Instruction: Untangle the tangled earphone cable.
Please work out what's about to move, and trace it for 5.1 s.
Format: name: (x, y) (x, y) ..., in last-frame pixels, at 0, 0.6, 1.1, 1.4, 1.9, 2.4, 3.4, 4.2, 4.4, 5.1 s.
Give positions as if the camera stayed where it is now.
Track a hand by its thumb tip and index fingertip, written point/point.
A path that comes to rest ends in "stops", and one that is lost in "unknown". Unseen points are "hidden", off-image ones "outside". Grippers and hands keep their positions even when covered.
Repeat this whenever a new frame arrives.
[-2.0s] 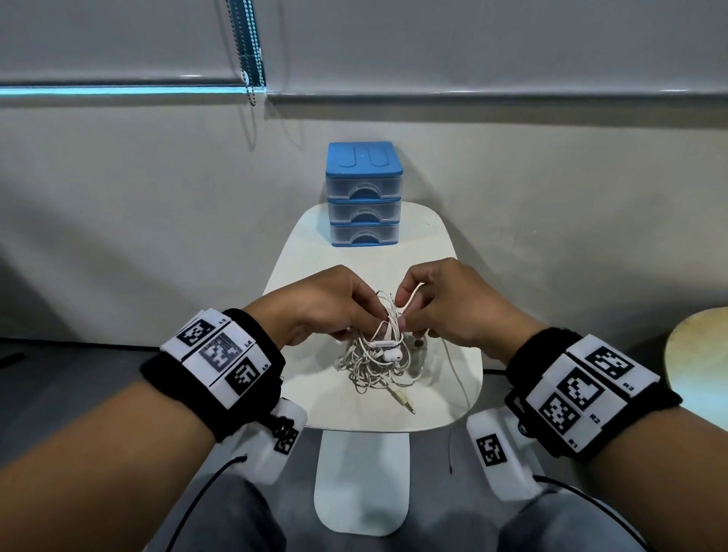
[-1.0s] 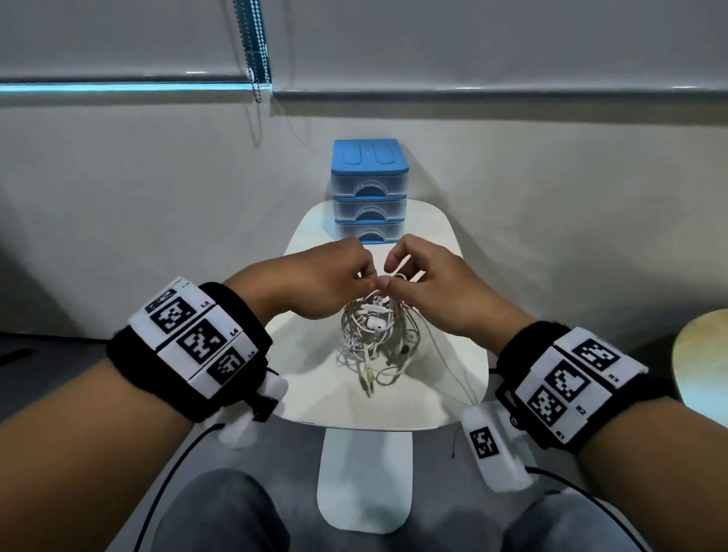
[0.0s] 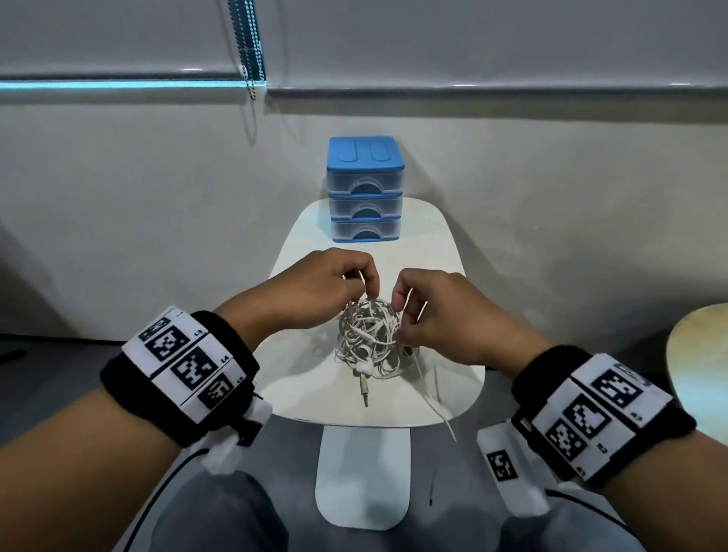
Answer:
tangled white earphones: (371, 338) (379, 348) (379, 345) (383, 347) (381, 339) (364, 326) (380, 328) (387, 298) (382, 284) (388, 330)
left hand: (358, 289)/(376, 299) (369, 321)/(386, 322) (374, 320)/(386, 322) (383, 338)/(394, 329) (377, 304)/(391, 309) (369, 261)/(389, 270) (345, 216)/(343, 230) (386, 272)/(380, 271) (384, 272)/(375, 279) (403, 283)/(385, 294)
right hand: (399, 338)/(398, 315) (403, 333)/(403, 331) (413, 333)/(406, 316) (410, 323)/(408, 307) (410, 337)/(411, 298) (385, 305)/(379, 294) (418, 321)/(414, 315) (405, 179)/(398, 202) (392, 189)/(391, 193) (355, 213)/(358, 221)

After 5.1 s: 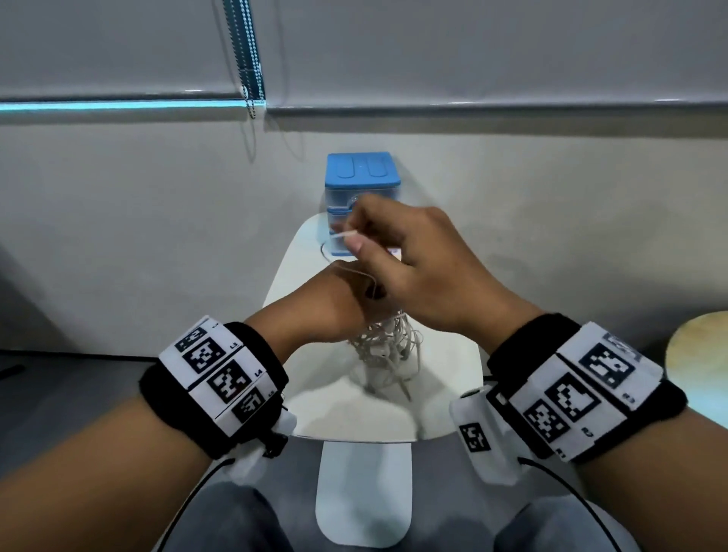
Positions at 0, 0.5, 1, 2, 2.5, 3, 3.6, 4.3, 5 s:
tangled white earphones: (387, 345) (372, 342) (370, 354) (378, 355) (383, 362) (386, 362) (394, 367) (383, 357) (392, 363)
left hand: (402, 298)/(384, 309) (400, 307)/(388, 292) (393, 295)/(387, 315) (347, 343)/(356, 348) (366, 346)/(371, 344) (378, 343)/(380, 335) (386, 351)/(387, 350) (380, 322)/(365, 342) (397, 336)/(390, 341)
right hand: (354, 232)/(357, 239) (427, 180)/(425, 184) (441, 224)/(446, 259) (390, 338)/(400, 348) (393, 346)/(395, 354) (400, 351)/(403, 361) (398, 362)/(385, 360) (394, 350)/(390, 349) (402, 355)/(387, 346)

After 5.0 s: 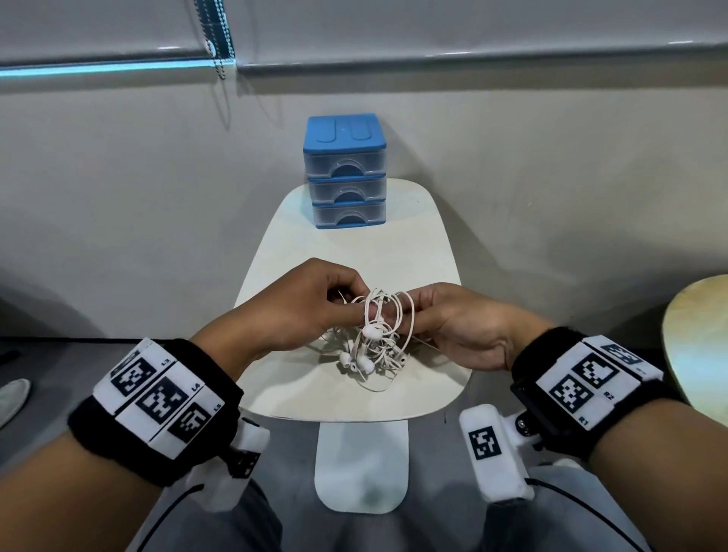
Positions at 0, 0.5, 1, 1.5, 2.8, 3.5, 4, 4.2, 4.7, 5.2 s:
tangled white earphones: (374, 339) (382, 333) (381, 327) (390, 331) (354, 326) (359, 344) (362, 336) (359, 338) (361, 339) (347, 352)
left hand: (379, 311)/(371, 316) (383, 302)/(371, 311) (376, 302)/(365, 309) (390, 297)/(399, 272) (369, 261)/(352, 265) (373, 292)/(364, 296) (395, 359)/(372, 322) (382, 343)/(368, 326) (368, 311)/(364, 327) (354, 299)/(353, 303)
right hand: (385, 330)/(369, 321) (413, 298)/(407, 281) (392, 253)/(391, 263) (378, 211)/(365, 240) (393, 185)/(394, 141) (559, 43)/(575, 93) (464, 250)/(465, 222) (381, 327)/(372, 289) (409, 297)/(405, 302) (391, 329)/(388, 333)

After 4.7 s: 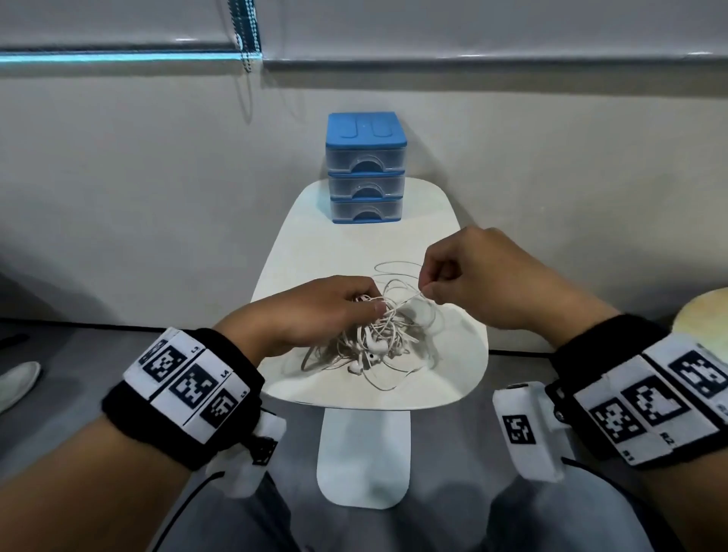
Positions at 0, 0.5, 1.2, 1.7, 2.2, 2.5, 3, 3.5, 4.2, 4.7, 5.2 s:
tangled white earphones: (381, 330) (367, 342) (375, 347) (368, 349) (362, 346) (387, 325) (403, 323) (383, 330) (376, 323) (377, 329) (370, 327)
left hand: (389, 302)/(384, 318) (376, 290)/(375, 294) (369, 335)/(386, 321) (365, 324)/(370, 324) (375, 309)/(367, 320) (385, 282)/(371, 267) (386, 277)/(377, 298) (376, 273)/(373, 293) (382, 247)/(358, 271) (386, 266)/(373, 276) (370, 271)/(365, 280)
right hand: (430, 290)/(426, 295) (410, 322)/(408, 325) (400, 328)/(401, 328) (389, 332)/(382, 341) (377, 316)/(387, 331) (396, 266)/(395, 273) (432, 215)/(425, 245) (478, 205)/(468, 211) (397, 242)/(401, 238) (585, 33)/(551, 77) (658, 92)/(654, 157)

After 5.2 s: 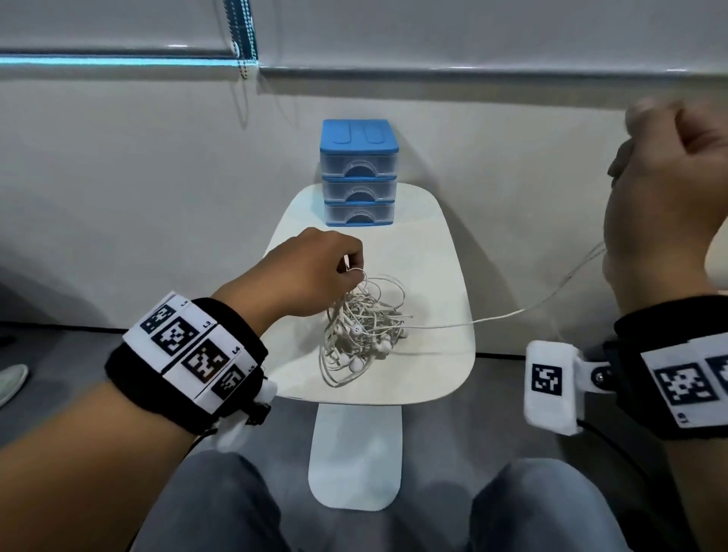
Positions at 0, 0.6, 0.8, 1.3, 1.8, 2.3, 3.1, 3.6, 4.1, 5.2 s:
tangled white earphones: (362, 324) (360, 327) (369, 333) (374, 335) (378, 335) (383, 338) (387, 339) (377, 343) (368, 328) (360, 333)
left hand: (362, 271)/(357, 280) (337, 303)/(354, 291) (343, 345)/(356, 322) (347, 340)/(352, 325) (375, 339)/(379, 323) (374, 345)/(384, 337) (382, 344)/(389, 340) (382, 326)/(386, 324) (374, 271)/(367, 281) (391, 223)/(389, 169)
right hand: (626, 106)/(624, 166) (379, 335)/(405, 341) (381, 356)/(407, 339) (400, 347)/(410, 331) (397, 341)/(412, 342) (413, 351)/(402, 343) (389, 334)/(396, 333) (374, 299)/(378, 288) (386, 309)/(396, 316) (373, 274)/(378, 305)

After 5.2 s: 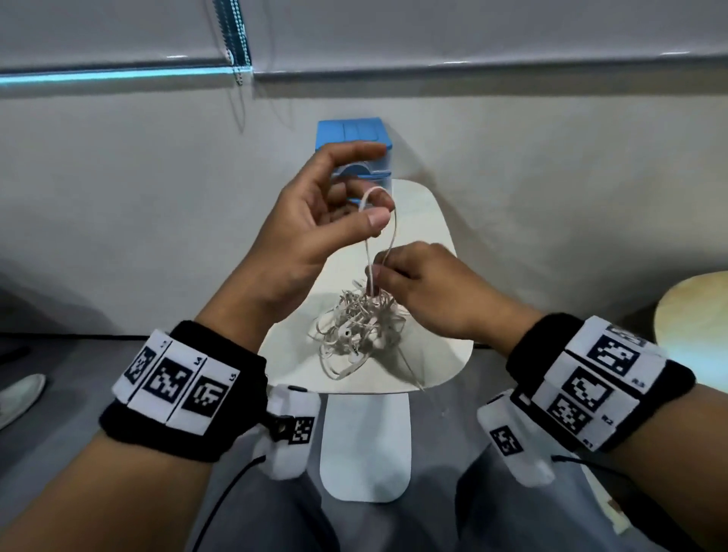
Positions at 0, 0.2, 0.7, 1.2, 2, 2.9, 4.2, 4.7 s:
tangled white earphones: (359, 324) (366, 322) (366, 333) (362, 329) (366, 327) (369, 333) (371, 332) (376, 331)
left hand: (382, 218)/(379, 167) (392, 257)/(383, 207) (397, 292)/(401, 307) (390, 238)/(391, 250) (351, 305)/(359, 303) (352, 337)/(367, 323) (327, 328)/(348, 334) (347, 354)/(355, 343)
right hand: (370, 268)/(376, 298) (393, 166)/(385, 203) (485, 41)/(450, 41) (403, 228)/(414, 268) (464, 287)/(455, 269) (392, 346)/(398, 346) (395, 329)/(399, 338) (393, 334)/(396, 340)

